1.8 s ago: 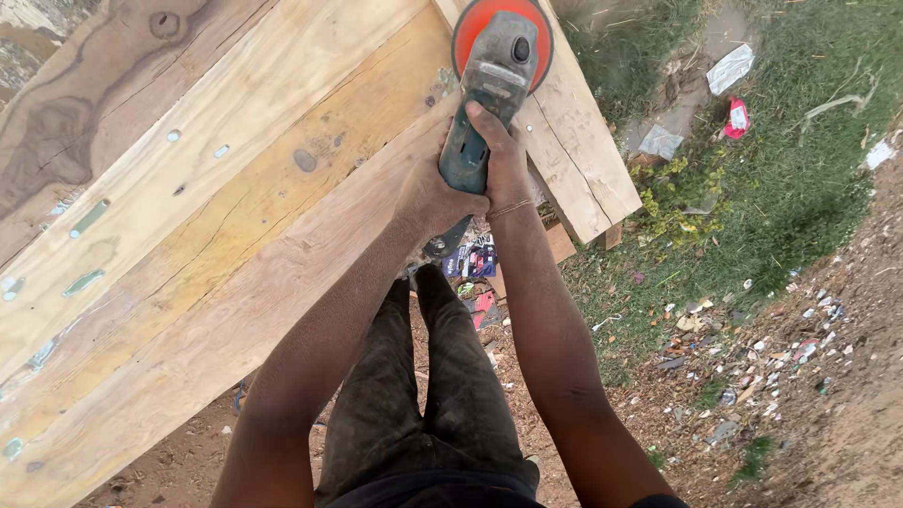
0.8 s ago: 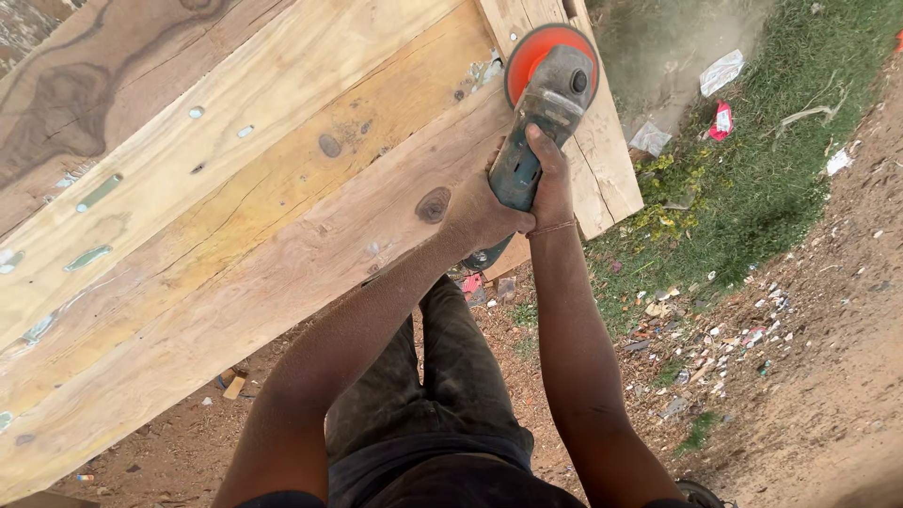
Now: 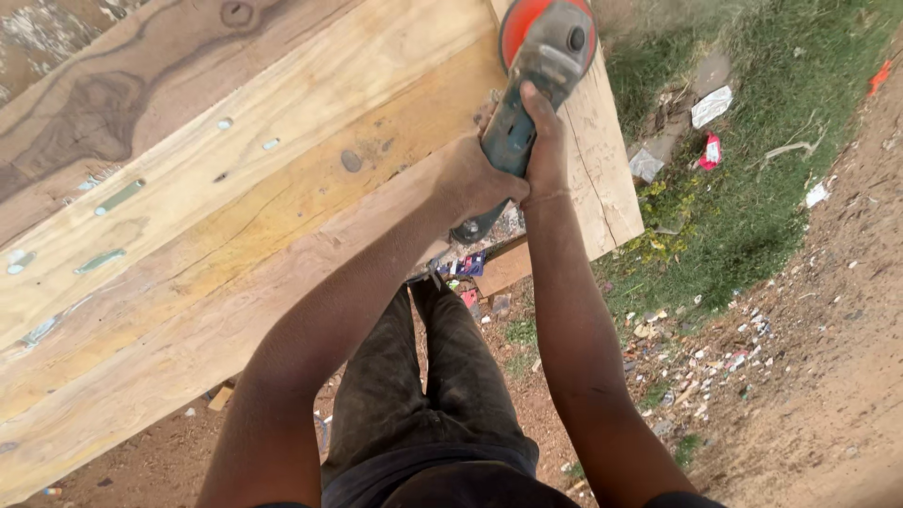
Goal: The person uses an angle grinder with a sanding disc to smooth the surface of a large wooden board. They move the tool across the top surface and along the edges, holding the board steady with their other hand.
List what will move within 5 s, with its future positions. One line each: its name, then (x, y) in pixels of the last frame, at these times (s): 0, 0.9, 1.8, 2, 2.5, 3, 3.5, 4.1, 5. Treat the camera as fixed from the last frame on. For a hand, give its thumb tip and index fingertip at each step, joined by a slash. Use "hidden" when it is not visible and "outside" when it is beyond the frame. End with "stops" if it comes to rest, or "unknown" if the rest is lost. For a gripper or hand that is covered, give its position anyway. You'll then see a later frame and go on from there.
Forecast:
angle grinder with orange sanding disc: (532, 92) (503, 44) (550, 284) (564, 286) (564, 124) outside (586, 258) (596, 395) (584, 348)
left hand: (525, 187)/(507, 130) (517, 130)/(492, 62) (536, 355)/(512, 325) (540, 351)/(520, 318) (541, 214)/(513, 175) (502, 61)/(477, 24) (557, 330)/(531, 282) (558, 429)/(548, 388) (527, 209)/(502, 180)
right hand: (529, 76)/(500, 86) (509, 6)/(482, 12) (572, 277)/(548, 254) (586, 277)/(560, 253) (581, 119)/(545, 118) outside (590, 270)/(563, 251) (600, 396)/(585, 376) (573, 356)/(586, 337)

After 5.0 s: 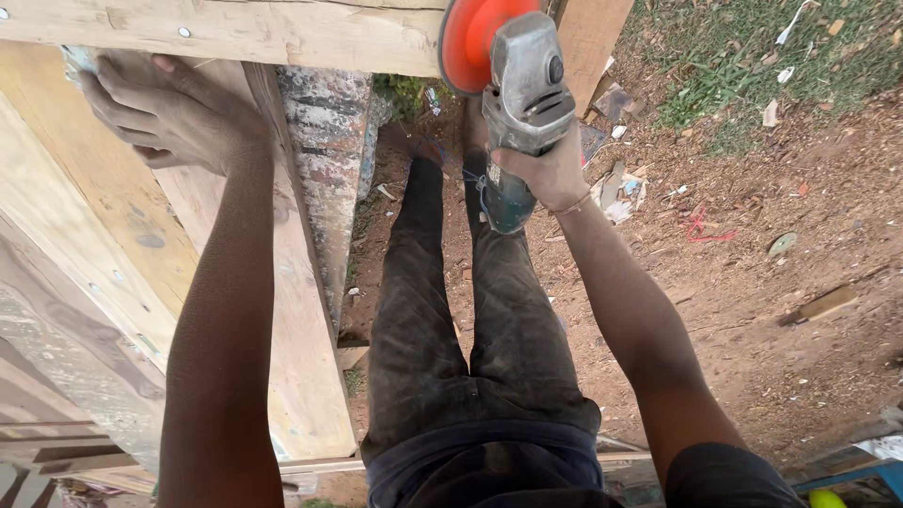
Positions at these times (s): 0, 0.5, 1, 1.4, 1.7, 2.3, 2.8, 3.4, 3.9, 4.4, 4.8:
angle grinder with orange sanding disc: (522, 120) (555, 58) (541, 18) (528, 89) (530, 51) (547, 52) (569, 8) outside outside outside outside
left hand: (152, 48)/(90, 56) (135, 34)/(65, 50) (139, 25)/(69, 43) (144, 25)/(68, 34) (139, 20)/(66, 32) (145, 15)/(74, 29) (145, 11)/(65, 22) outside/(51, 6) outside outside outside
right hand: (500, 153)/(516, 95) (528, 89)/(545, 32) (514, 47)/outside (522, 144)/(530, 85) (515, 101)/(521, 43) (538, 103)/(543, 44) outside (535, 4)/outside outside outside outside

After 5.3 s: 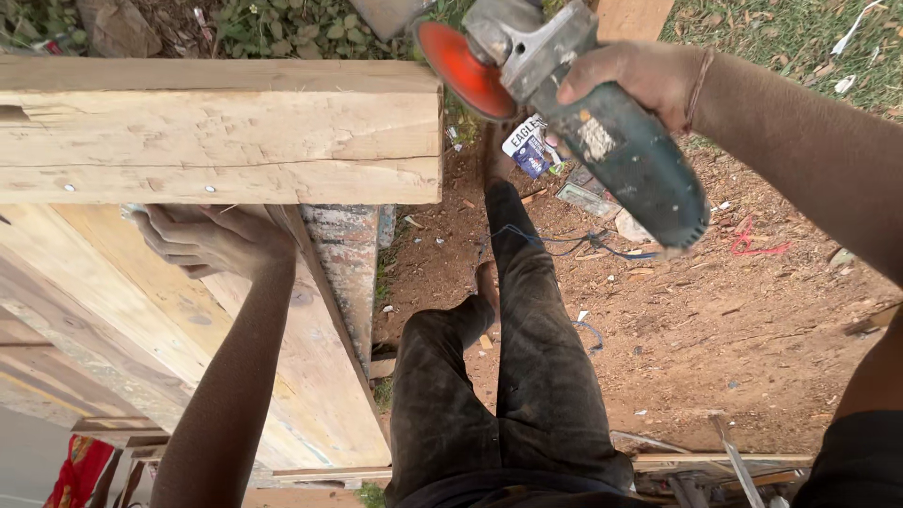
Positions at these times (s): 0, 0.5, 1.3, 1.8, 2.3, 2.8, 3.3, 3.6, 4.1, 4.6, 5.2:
angle grinder with orange sanding disc: (581, 99) (594, 123) (542, 164) (544, 203) (534, 284) (546, 185) (538, 236) (530, 294) (548, 188) (530, 279) (506, 273)
right hand: (573, 106)/(549, 104) (599, 134)/(550, 120) (567, 147)/(508, 169) (564, 195)/(510, 217) (551, 275)/(506, 279) (566, 167)/(508, 190) (559, 235)/(507, 240) (549, 285)/(497, 282) (567, 176)/(513, 192) (545, 277)/(497, 291) (507, 292)/(486, 255)

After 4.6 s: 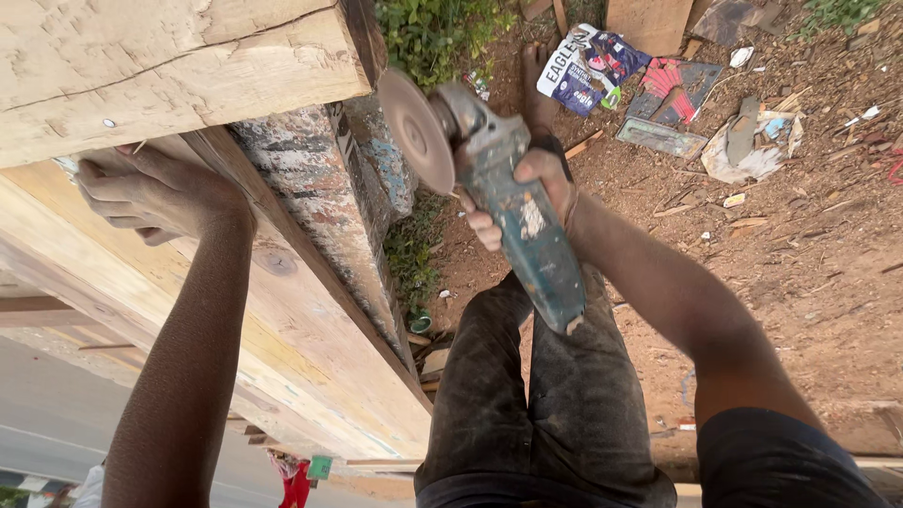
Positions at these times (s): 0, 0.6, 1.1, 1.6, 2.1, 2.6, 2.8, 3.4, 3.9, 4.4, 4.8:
angle grinder with orange sanding disc: (504, 183) (459, 172) (454, 158) (466, 167) (455, 166) (460, 153) (460, 161) (437, 166) (480, 185) (434, 82) outside
left hand: (115, 141)/(78, 160) (107, 124)/(59, 150) (97, 129)/(62, 155) (100, 134)/(61, 155) (114, 120)/(82, 145) (106, 120)/(77, 145) (112, 125)/(78, 152) (110, 135)/(79, 164) (112, 137)/(67, 164) (118, 137)/(87, 166) (116, 133)/(81, 163)
right hand: (521, 177)/(464, 205) (459, 196)/(435, 152) (448, 163)/(431, 126) (458, 166)/(454, 120) (457, 153)/(441, 123) (462, 147)/(429, 134) (452, 193)/(432, 149) (431, 194)/(417, 142) (480, 194)/(460, 160) (422, 153)/(421, 73) outside

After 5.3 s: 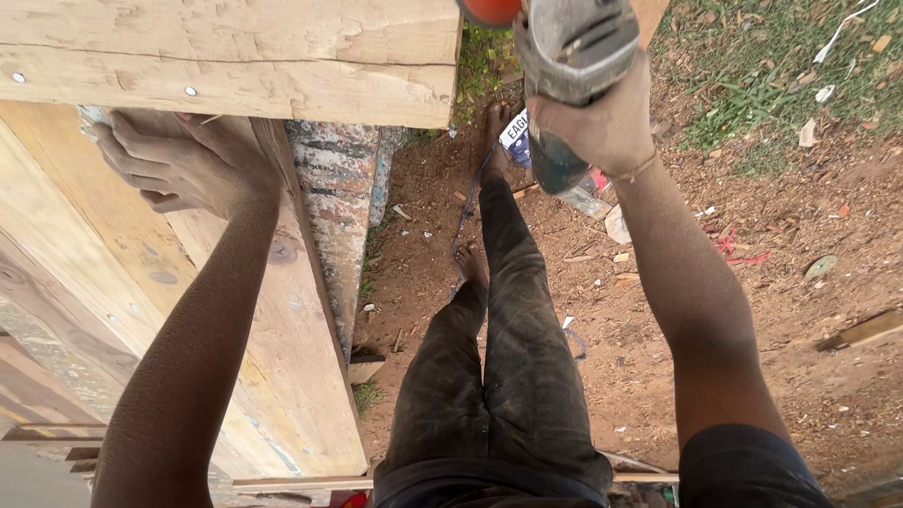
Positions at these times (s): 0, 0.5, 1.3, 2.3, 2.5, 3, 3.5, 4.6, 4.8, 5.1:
angle grinder with orange sanding disc: (569, 63) (563, 62) (593, 41) (598, 45) (597, 60) (565, 112) (523, 221) (485, 154) stops
left hand: (164, 98)/(92, 112) (171, 103)/(98, 114) (163, 93)/(93, 105) (145, 63)/(64, 62) (135, 58)/(53, 58) (135, 57)/(47, 59) (123, 48)/(56, 65) (145, 36)/(78, 52) (145, 40)/(82, 57) (149, 46)/(83, 65)
right hand: (533, 105)/(549, 56) (538, 112)/(555, 39) (574, 34)/outside (590, 27)/(552, 45) (610, 51)/(550, 60) (586, 105)/(521, 114) (538, 219)/(492, 222) (486, 158)/(469, 127) (484, 155)/(466, 125) (487, 163)/(471, 127)

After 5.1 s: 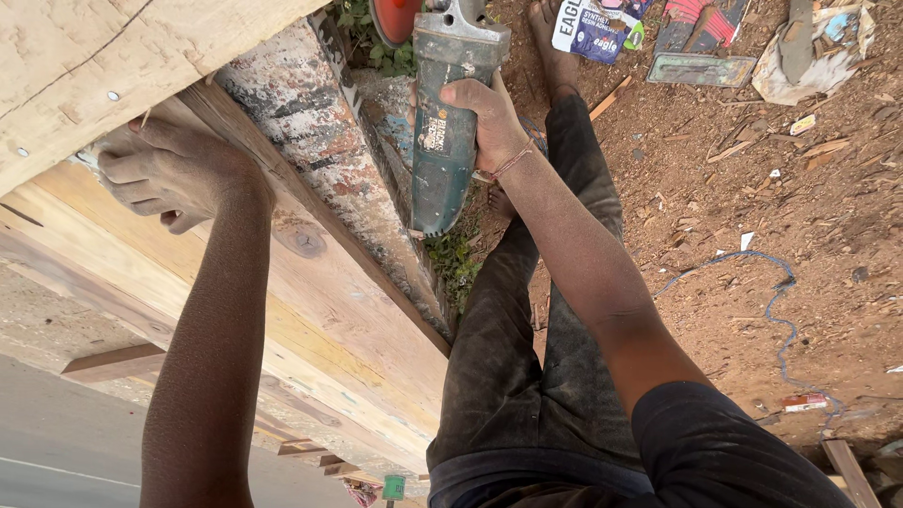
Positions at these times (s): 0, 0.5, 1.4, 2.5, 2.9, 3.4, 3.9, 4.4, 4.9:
angle grinder with orange sanding disc: (451, 85) (444, 96) (499, 185) (340, 238) (305, 299) (395, 371) (343, 332) (302, 289) (183, 236)
left hand: (135, 113)/(111, 150) (142, 117)/(122, 148) (131, 132)/(83, 167) (443, 339)/(401, 284) (374, 331)/(375, 309) (426, 382)/(422, 363) (410, 364)/(404, 328) (368, 328)/(361, 291) (268, 289)/(254, 239)
right hand: (444, 93)/(425, 63) (442, 98)/(426, 77) (515, 185)/(476, 144) (343, 240)/(346, 205) (327, 323)/(324, 304) (403, 401)/(406, 375) (344, 370)/(351, 344) (305, 326)/(314, 304) (209, 285)/(203, 249)

